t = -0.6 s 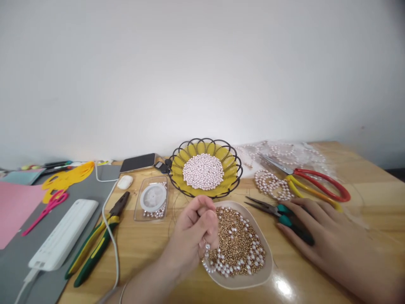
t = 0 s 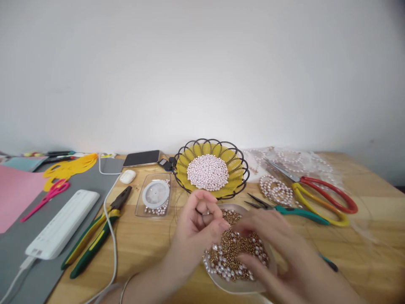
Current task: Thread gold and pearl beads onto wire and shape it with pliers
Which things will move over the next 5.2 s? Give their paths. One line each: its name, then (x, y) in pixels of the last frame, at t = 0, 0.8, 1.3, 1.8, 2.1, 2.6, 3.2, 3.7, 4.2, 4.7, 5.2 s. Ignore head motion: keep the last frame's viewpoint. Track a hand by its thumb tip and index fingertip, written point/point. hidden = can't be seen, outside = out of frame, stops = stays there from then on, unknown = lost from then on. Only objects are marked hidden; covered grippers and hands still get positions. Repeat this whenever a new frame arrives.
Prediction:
wire strand of gold and pearl beads: (209, 260) (213, 249) (214, 250) (220, 243) (225, 233) (216, 239) (216, 239) (215, 239) (215, 239) (213, 235) (212, 234)
left hand: (231, 220)/(216, 206) (229, 216)/(214, 215) (231, 219)/(217, 215) (226, 219)/(219, 215) (221, 208)/(224, 230) (234, 234)/(228, 239) (235, 235)/(229, 241) (231, 234)/(228, 241) (231, 233)/(229, 239) (229, 227)/(231, 231) (228, 227)/(228, 233)
right hand: (240, 245)/(237, 233) (218, 243)/(221, 242) (218, 249)/(222, 250) (224, 243)/(228, 242) (231, 236)/(234, 238) (234, 227)/(237, 228) (234, 230)/(237, 232) (234, 233)/(239, 234) (236, 234)/(242, 237) (233, 225)/(239, 231) (235, 226)/(232, 224)

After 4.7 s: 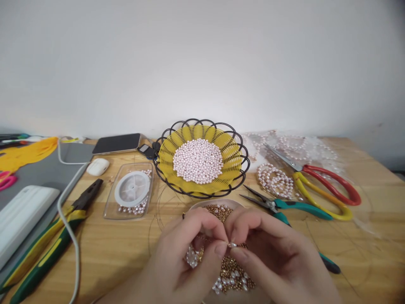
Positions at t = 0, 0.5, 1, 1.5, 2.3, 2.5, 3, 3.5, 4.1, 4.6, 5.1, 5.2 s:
wire strand of gold and pearl beads: (199, 255) (198, 253) (199, 252) (197, 247) (198, 247) (198, 248) (199, 245) (221, 241) (222, 233) (220, 227) stops
left hand: (222, 241)/(224, 249) (220, 240)/(220, 251) (217, 238)/(220, 248) (218, 235)/(223, 240) (226, 240)/(232, 237) (223, 243)/(232, 237) (218, 234)/(222, 240) (232, 241)/(226, 243) (223, 232)/(221, 239) (224, 232)/(219, 236) (223, 231)/(217, 236) (223, 232)/(221, 236)
right hand: (228, 240)/(236, 250) (230, 238)/(227, 243) (233, 239)/(225, 247) (222, 239)/(233, 243) (226, 236)/(238, 237) (225, 235)/(237, 234) (224, 233)/(228, 234) (224, 229)/(225, 235) (220, 227)/(227, 232) (221, 223)/(224, 234) (216, 228)/(225, 227) (218, 231)/(226, 228)

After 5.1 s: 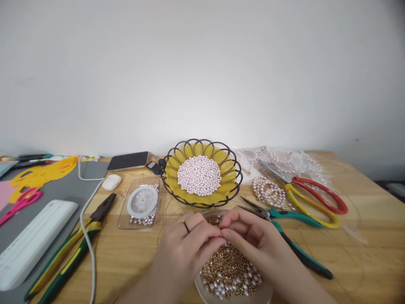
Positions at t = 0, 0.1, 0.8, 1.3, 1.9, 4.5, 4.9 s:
teal-handled needle-nose pliers: (280, 220) (280, 220) (280, 220) (280, 220) (280, 220) (305, 282) (304, 282)
wire strand of gold and pearl beads: (220, 232) (221, 234) (220, 236) (220, 237) (221, 235) (242, 269) (242, 268)
left hand: (222, 234)/(218, 240) (222, 235)/(221, 240) (219, 232)/(220, 238) (218, 233)/(221, 242) (222, 235)/(219, 240) (257, 277)/(247, 274) (255, 270)/(245, 272)
right hand: (216, 232)/(225, 232) (217, 232)/(226, 234) (217, 246)/(218, 241) (215, 245)/(217, 247) (227, 227)/(237, 239) outside/(269, 276) outside/(271, 274)

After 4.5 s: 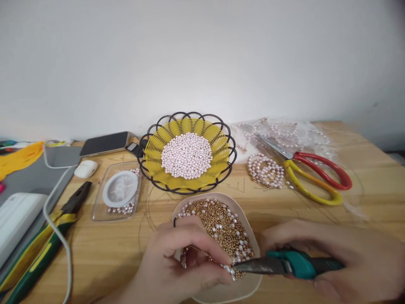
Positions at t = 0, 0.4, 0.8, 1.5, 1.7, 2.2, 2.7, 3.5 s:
left hand: (244, 279)/(232, 273) (242, 271)/(230, 270) (245, 274)/(230, 275) (240, 270)/(230, 266) (240, 268)/(231, 265) (242, 273)/(229, 265) (237, 274)/(226, 263) (244, 277)/(222, 272)
right hand: (314, 290)/(257, 257) (316, 298)/(259, 256) (313, 294)/(259, 257) (307, 292)/(254, 252) (308, 295)/(260, 258) (316, 296)/(270, 264) (322, 301)/(275, 272) (320, 287)/(268, 243)

